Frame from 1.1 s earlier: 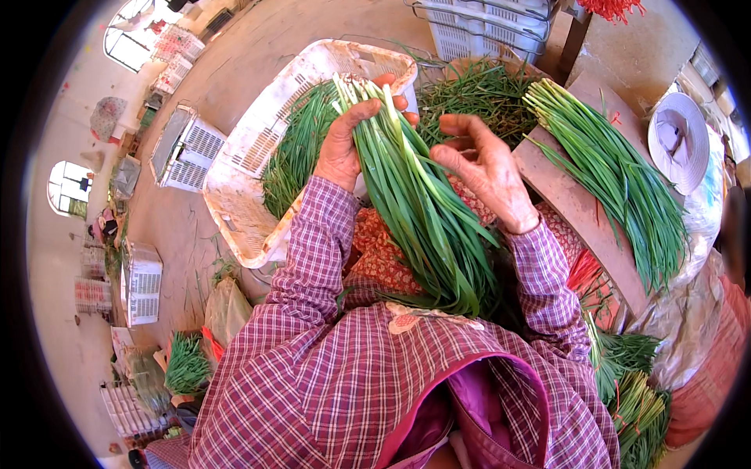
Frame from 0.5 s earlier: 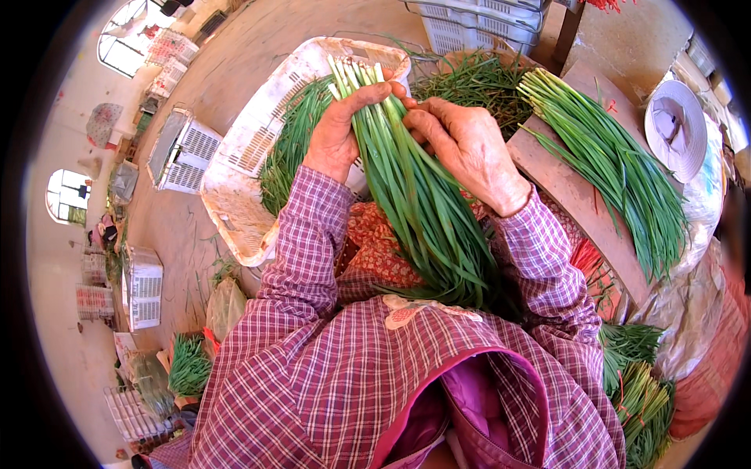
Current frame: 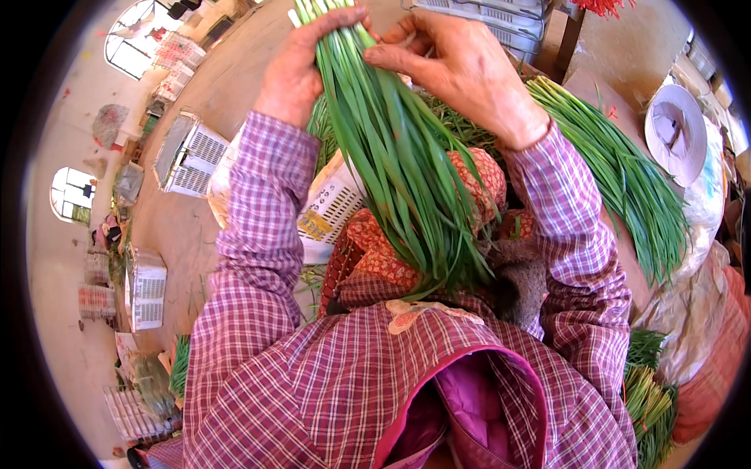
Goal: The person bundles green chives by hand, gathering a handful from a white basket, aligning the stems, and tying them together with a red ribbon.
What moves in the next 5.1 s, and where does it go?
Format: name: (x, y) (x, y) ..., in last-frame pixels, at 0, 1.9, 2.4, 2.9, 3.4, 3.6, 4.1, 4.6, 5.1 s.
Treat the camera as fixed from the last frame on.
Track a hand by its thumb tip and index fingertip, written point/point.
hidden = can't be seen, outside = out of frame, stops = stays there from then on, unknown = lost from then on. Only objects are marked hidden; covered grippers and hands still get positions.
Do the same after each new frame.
handful of trimmed green chives: (387, 141) hidden (616, 114) (623, 112) (628, 116) (627, 114) (594, 112) (604, 116) (604, 116)

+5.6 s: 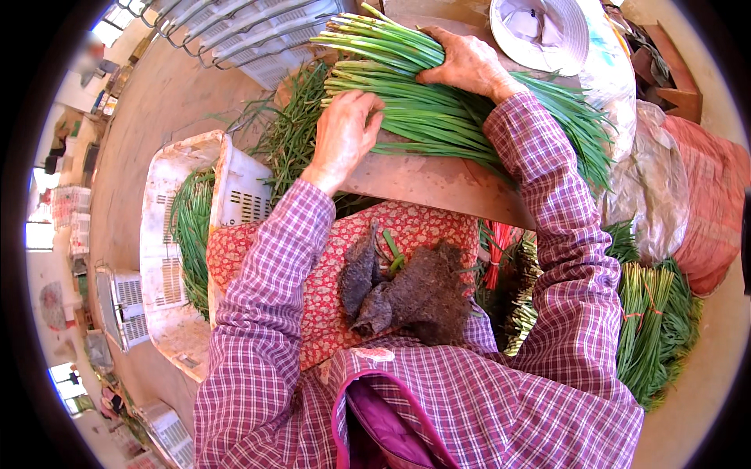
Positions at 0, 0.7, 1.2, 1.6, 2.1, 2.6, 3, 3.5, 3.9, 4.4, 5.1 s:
handful of trimmed green chives: (432, 55) (434, 57) (422, 74) (428, 73) (433, 78) hidden hidden hidden hidden hidden hidden
handful of long green chives: hidden hidden hidden hidden hidden hidden hidden hidden (190, 233) (183, 254) (152, 263)
stained white plastic basket: (194, 246) (194, 246) (194, 246) (194, 246) (194, 246) (194, 246) (194, 246) (187, 253) (186, 248) (187, 251) (179, 259)
left hand: (376, 114)/(377, 105) (391, 119)/(388, 115) (276, 92)/(280, 88) (296, 60)/(309, 70) (382, 68)/(346, 25) (453, 132)/(444, 48) (175, 198)/(176, 191) (209, 214)/(186, 220) (192, 226)/(184, 231) (179, 239)/(175, 238) (138, 241)/(136, 233)
right hand: (420, 74)/(421, 36) (423, 75)/(422, 36) (407, 101)/(412, 45) (419, 105)/(418, 39) (419, 108)/(420, 47) (459, 94)/(460, 49) (311, 122)/(304, 96) (208, 217)/(210, 212) (209, 211)/(211, 208) (212, 208)/(213, 205) (159, 201)/(180, 220)

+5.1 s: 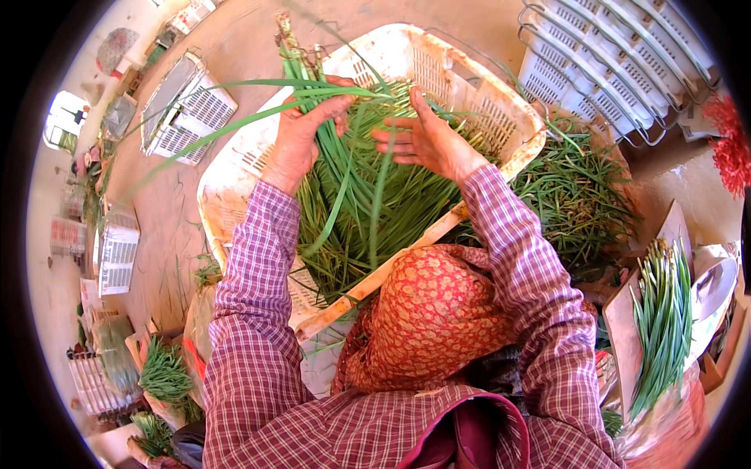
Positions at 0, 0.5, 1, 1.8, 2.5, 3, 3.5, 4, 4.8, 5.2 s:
handful of long green chives: (331, 147) (464, 112) (626, 196) (601, 289) (568, 257) (569, 231) (565, 244) stops
left hand: (342, 102)/(345, 87) (514, 55)/(520, 40) (656, 71)/(668, 78) (620, 285)/(631, 257) (600, 255)/(607, 227) (589, 246)/(594, 222) (580, 219)/(589, 214) (576, 214)/(581, 208) (578, 230)/(584, 217) (581, 236)/(587, 224)
right hand: (413, 93)/(387, 126) (726, 131)/(715, 108) (630, 212)/(623, 174) (631, 275)/(645, 227) (688, 223)/(688, 202) (683, 225)/(690, 199) (707, 197)/(685, 190) (665, 190)/(647, 180) (605, 219)/(616, 177) (609, 208)/(629, 176)

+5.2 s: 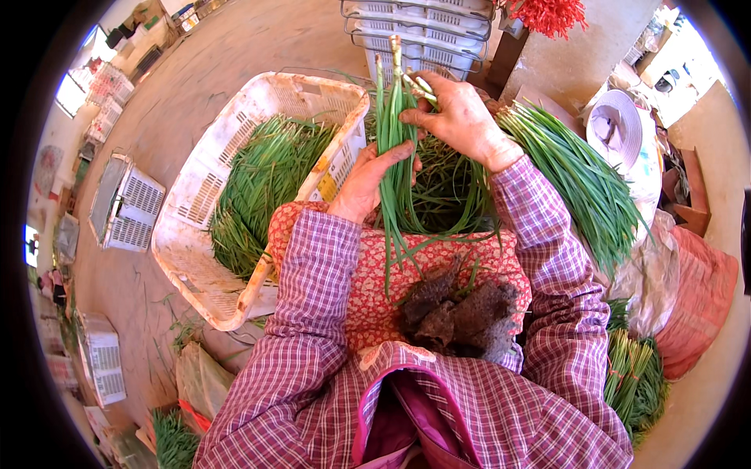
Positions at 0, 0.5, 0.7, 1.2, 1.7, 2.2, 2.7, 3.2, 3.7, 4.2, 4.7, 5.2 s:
handful of long green chives: (394, 158) (393, 163) (376, 164) (413, 137) (424, 113) (416, 194) (388, 161) (447, 106) (433, 118) (412, 110) (438, 51) (615, 141)
left hand: (406, 146)/(416, 140) (398, 141)/(408, 143) (389, 136)/(401, 137) (415, 147)/(426, 151) (451, 153)/(396, 71) (448, 177)/(460, 155) (386, 74)/(396, 71) outside outside outside outside (499, 86)/(498, 87)
right hand: (404, 113)/(413, 86) (448, 67)/(439, 85) (481, 34)/(469, 45) (393, 82)/(397, 77) (418, 38)/(412, 40) (454, 27)/(453, 32) (405, 67)/(410, 12) (443, 132)/(452, 74) (491, 110)/(486, 106) (482, 80)/(474, 80) (432, 77)/(469, 27) (608, 137)/(605, 109)

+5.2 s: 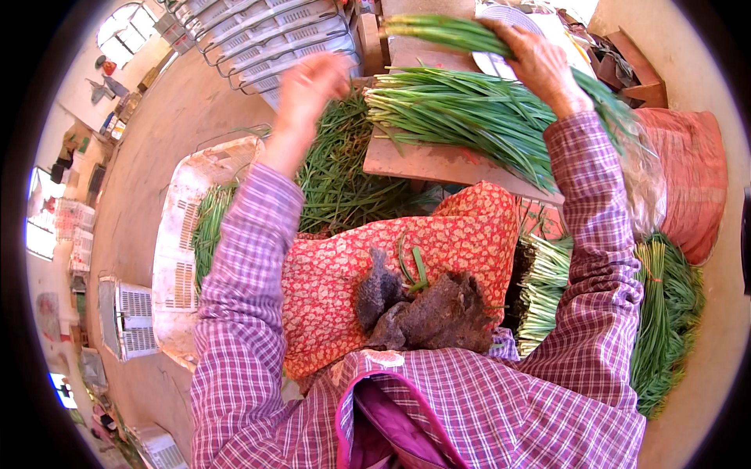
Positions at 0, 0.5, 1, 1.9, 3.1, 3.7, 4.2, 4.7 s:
handful of long green chives: (505, 45) (449, 85) hidden hidden hidden hidden hidden hidden
large bundle of green chives: (469, 115) (469, 115) (469, 115) (469, 115) (471, 102) (496, 103) stops
red ribbon tie: hidden (464, 160) (464, 160) hidden (451, 139) (436, 133) (444, 153) (435, 130)
left hand: (340, 63)/(344, 64) (397, 123)/(386, 122) (283, 118)/(268, 111) (329, 98)/(324, 85) (420, 127)/(439, 77) (432, 124)/(451, 76) stops
right hand: (496, 45)/(473, 17) (438, 99)/(433, 68) (437, 103)/(434, 66) (372, 160)/(381, 148) (462, 145)/(475, 144) (430, 144)/(429, 155) (466, 139)/(464, 134) (434, 153)/(433, 146)

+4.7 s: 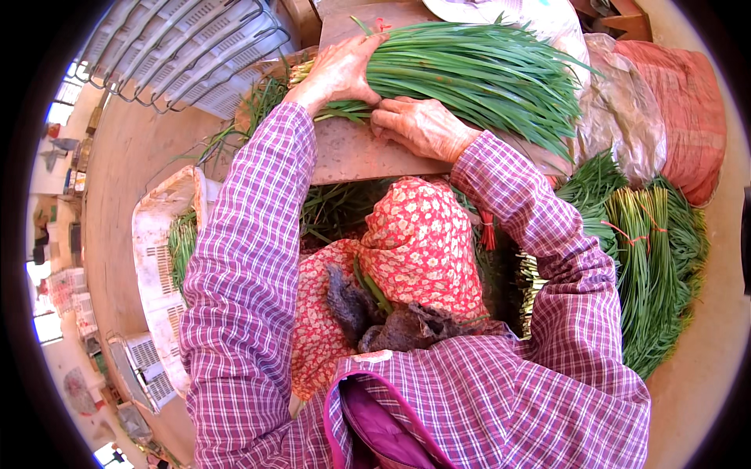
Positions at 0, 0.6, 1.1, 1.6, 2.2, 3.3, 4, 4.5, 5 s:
large bundle of green chives: (452, 73) (471, 73) (467, 72) (467, 69) (468, 70) (441, 71) (425, 68) stops
red ribbon tie: (375, 111) (370, 62) hidden hidden hidden (361, 63) (375, 72) stops
left hand: (375, 95)/(387, 34) (371, 103)/(391, 38) (372, 110)/(377, 42) (365, 112)/(369, 42) (367, 112)/(369, 43) (383, 108)/(377, 49) (305, 107)/(301, 102) (324, 114)/(318, 118) (253, 99)/(247, 101)
right hand: (382, 136)/(379, 128) (375, 67)/(375, 62) (565, 89)/(558, 87) (539, 101)/(541, 93) (540, 96)/(544, 87) (368, 72)/(374, 66) (372, 44)/(377, 41) stops

